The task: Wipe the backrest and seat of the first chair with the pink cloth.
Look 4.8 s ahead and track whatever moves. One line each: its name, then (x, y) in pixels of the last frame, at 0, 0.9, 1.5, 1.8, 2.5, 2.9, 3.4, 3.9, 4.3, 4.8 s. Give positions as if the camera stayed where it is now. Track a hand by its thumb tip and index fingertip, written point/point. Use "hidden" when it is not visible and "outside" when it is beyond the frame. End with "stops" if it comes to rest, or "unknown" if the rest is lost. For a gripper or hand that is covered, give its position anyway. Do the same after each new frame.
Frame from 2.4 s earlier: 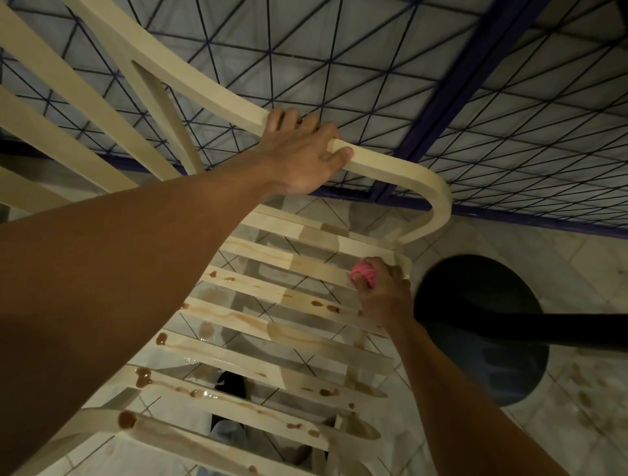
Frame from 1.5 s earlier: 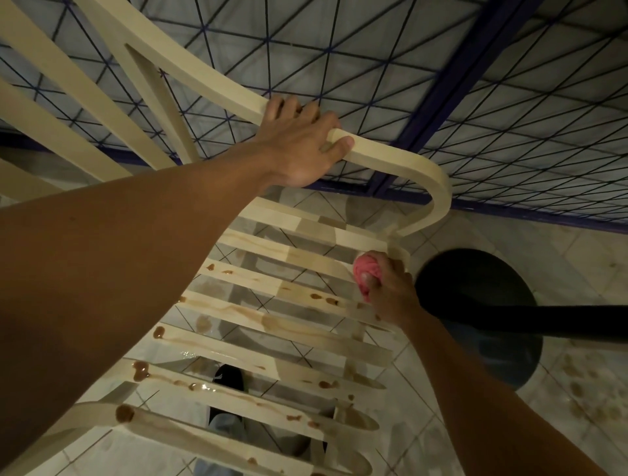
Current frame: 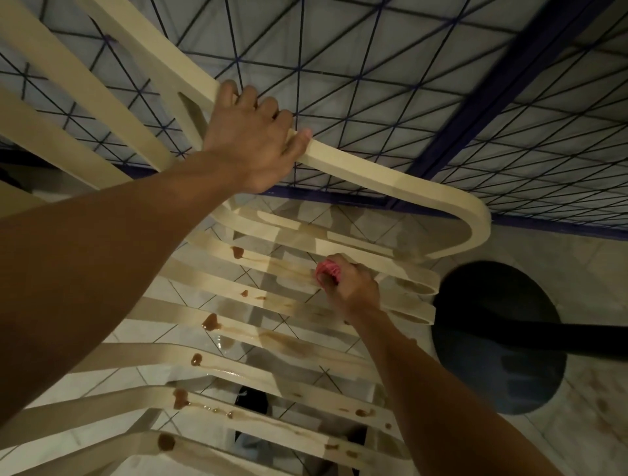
pink cloth: (329, 272) (316, 270) (320, 279) (300, 272) (304, 274) (278, 264) (291, 266) (277, 262) (292, 267) (271, 261)
left hand: (307, 131)/(269, 125) (307, 133)/(273, 121) (305, 133)/(275, 122) (306, 134)/(277, 122) (306, 132)/(276, 123) (305, 132)/(278, 124) (305, 133)/(277, 126) (306, 131)/(277, 125) (300, 135)/(284, 126) (231, 101)/(219, 84)
right hand: (322, 272)/(327, 259) (309, 270)/(311, 259) (313, 289)/(314, 260) (295, 284)/(295, 259) (299, 281)/(302, 256) (273, 269)/(283, 245) (279, 266)/(294, 252) (269, 262)/(280, 245) (277, 265)/(291, 253) (259, 256)/(269, 246)

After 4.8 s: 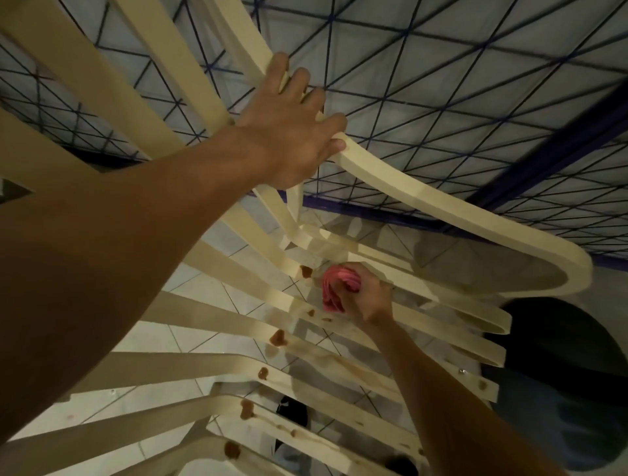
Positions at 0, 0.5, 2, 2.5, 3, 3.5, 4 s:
pink cloth: (339, 286) (320, 276) (302, 275) (315, 278) (333, 288) (439, 328) (489, 343)
left hand: (341, 141)/(325, 122) (341, 138)/(326, 117) (338, 137)/(324, 113) (342, 137)/(325, 113) (341, 138)/(324, 113) (336, 140)/(314, 116) (423, 190)/(407, 174)
right hand: (329, 280)/(338, 270) (308, 275)/(325, 263) (294, 282)/(306, 253) (308, 289)/(306, 269) (328, 295)/(326, 273) (428, 328)/(429, 316) (477, 350)/(485, 326)

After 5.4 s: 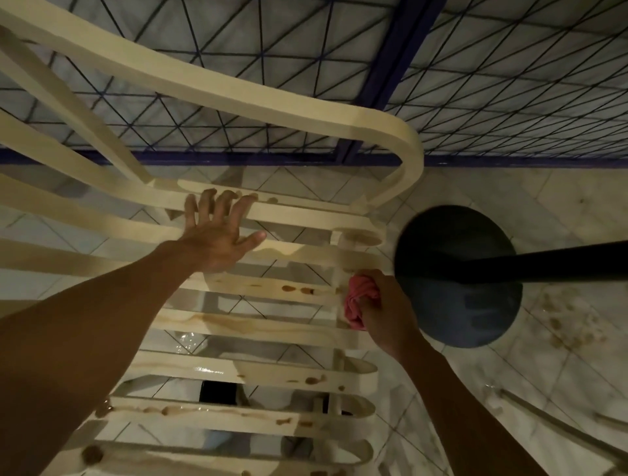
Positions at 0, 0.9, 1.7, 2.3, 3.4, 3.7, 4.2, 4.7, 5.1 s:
pink cloth: (360, 298) (333, 290) (324, 290) (336, 297) (306, 292) (256, 287) (287, 292) (214, 284) (234, 287)
left hand: (262, 232)/(253, 195) (263, 235)/(254, 196) (264, 235)/(252, 195) (263, 234)/(252, 194) (265, 233)/(255, 191) (264, 233)/(254, 192) (239, 225)/(235, 184) (198, 223)/(194, 179) (199, 221)/(194, 178)
right hand: (361, 302)/(353, 291) (325, 301)/(333, 271) (315, 289)/(320, 274) (335, 294)/(336, 271) (301, 283)/(303, 273) (254, 285)/(259, 264) (282, 285)/(285, 265) (209, 282)/(219, 258) (228, 287)/(235, 261)

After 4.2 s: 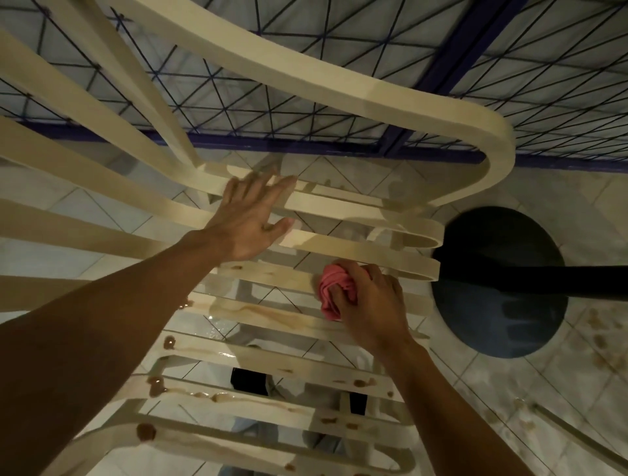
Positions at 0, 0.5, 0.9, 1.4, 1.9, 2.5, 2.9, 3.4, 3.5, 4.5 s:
pink cloth: (337, 290) (263, 275) (282, 279) (236, 272) (192, 268) (229, 271) (275, 279) (389, 302) (401, 305) (369, 336)
left hand: (292, 217)/(290, 173) (251, 212)/(248, 166) (252, 210)/(248, 165) (251, 209)/(248, 164) (250, 209)/(249, 165) (247, 209)/(247, 166) (249, 211)/(248, 166) (278, 226)/(267, 180) (310, 244)/(297, 194) (341, 272)/(327, 216)
right hand: (333, 282)/(335, 262) (260, 273)/(268, 249) (277, 280)/(284, 253) (232, 270)/(237, 242) (188, 280)/(190, 246) (224, 267)/(231, 243) (272, 273)/(278, 249) (384, 303)/(385, 278) (393, 308)/(396, 277) (369, 340)/(376, 306)

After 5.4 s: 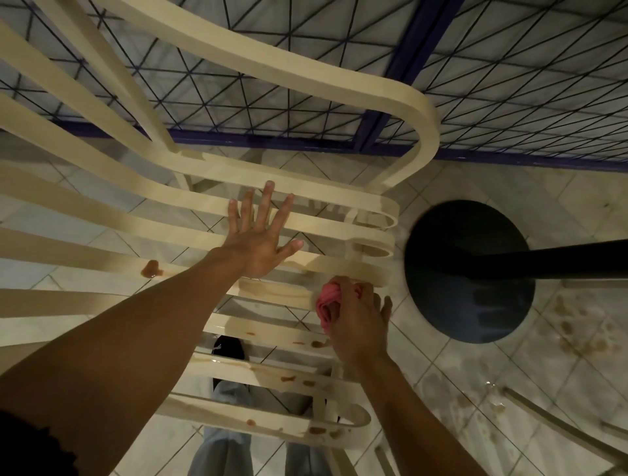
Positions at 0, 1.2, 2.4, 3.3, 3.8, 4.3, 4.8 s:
pink cloth: (330, 304) (292, 297) (290, 297) (259, 290) (301, 299) (326, 305) (235, 289)
left hand: (302, 243)/(291, 195) (301, 241)/(291, 195) (237, 228)/(232, 180) (232, 230)/(228, 184) (230, 230)/(226, 184) (231, 229)/(228, 185) (214, 231)/(217, 188)
right hand: (323, 312)/(339, 274) (295, 290)/(297, 270) (275, 289)/(287, 272) (254, 280)/(265, 270) (302, 295)/(302, 278) (318, 299)/(322, 289) (225, 278)/(235, 264)

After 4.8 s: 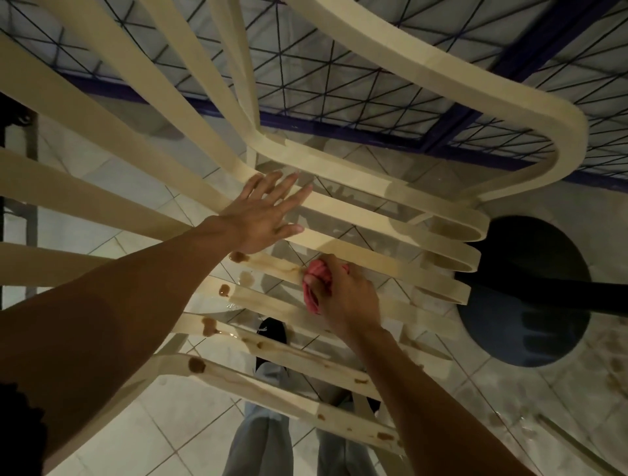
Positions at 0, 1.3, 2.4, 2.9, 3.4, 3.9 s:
pink cloth: (317, 285) (297, 281) (263, 358) hidden hidden hidden
left hand: (302, 224)/(308, 181) (298, 256)/(293, 252) (227, 332)/(257, 281) unknown
right hand: (311, 273)/(317, 260) (318, 283)/(305, 274) (305, 338)/(286, 305) unknown

